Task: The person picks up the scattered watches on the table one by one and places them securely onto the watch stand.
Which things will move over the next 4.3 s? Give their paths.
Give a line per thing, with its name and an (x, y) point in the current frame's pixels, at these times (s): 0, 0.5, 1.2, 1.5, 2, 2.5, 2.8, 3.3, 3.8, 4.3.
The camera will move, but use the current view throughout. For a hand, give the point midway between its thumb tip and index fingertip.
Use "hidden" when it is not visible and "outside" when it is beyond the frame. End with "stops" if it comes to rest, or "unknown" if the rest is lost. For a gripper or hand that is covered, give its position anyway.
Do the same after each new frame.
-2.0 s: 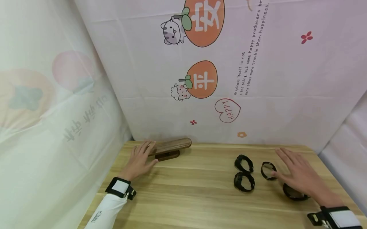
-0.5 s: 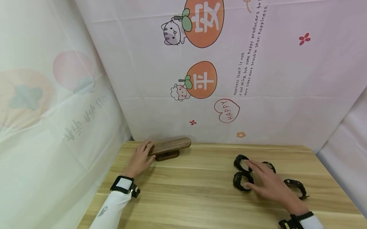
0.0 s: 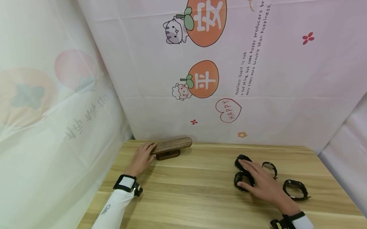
wooden watch stand: (168, 146) (170, 148) (177, 152) (178, 152) (184, 155) (190, 158) (195, 160) (200, 162) (204, 163) (205, 164)
left hand: (159, 150) (161, 151) (167, 153) (168, 154) (174, 156) (180, 158) (184, 159) (188, 161) (193, 162) (192, 162)
right hand: (242, 172) (238, 171) (238, 171) (238, 170) (237, 169) (237, 168) (237, 167) (236, 166) (234, 165) (233, 165)

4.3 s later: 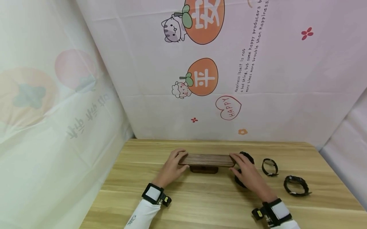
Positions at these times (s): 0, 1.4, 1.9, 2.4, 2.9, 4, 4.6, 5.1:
black digital watch: (241, 178) (241, 178) (241, 178) (245, 178) (244, 177) (248, 172) (250, 170) (249, 167)
right hand: (233, 162) (240, 166) (244, 175) (243, 177) (243, 177) (248, 172) (253, 169) (252, 167)

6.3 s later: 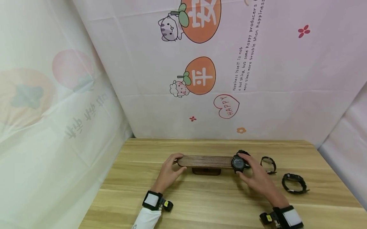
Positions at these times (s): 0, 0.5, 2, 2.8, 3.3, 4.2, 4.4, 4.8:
black digital watch: (239, 163) (234, 163) (226, 162) (221, 161) (217, 162) stops
right hand: (241, 164) (237, 163) (229, 162) (223, 162) (220, 162) stops

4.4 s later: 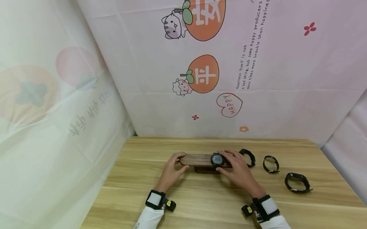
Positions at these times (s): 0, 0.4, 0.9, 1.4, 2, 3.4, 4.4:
right hand: (221, 161) (222, 160) (232, 159) (244, 160) (248, 158) (246, 154) (247, 155)

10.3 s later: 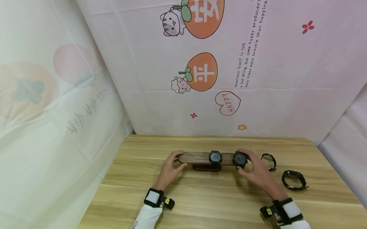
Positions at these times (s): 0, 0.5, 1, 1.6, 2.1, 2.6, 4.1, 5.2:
black digital watch: (240, 159) (237, 159) (233, 159) (232, 159) (232, 159) (231, 159) (226, 158) (226, 159)
right hand: (242, 159) (239, 159) (235, 158) (233, 159) (233, 158) (232, 158) (228, 158) (238, 160)

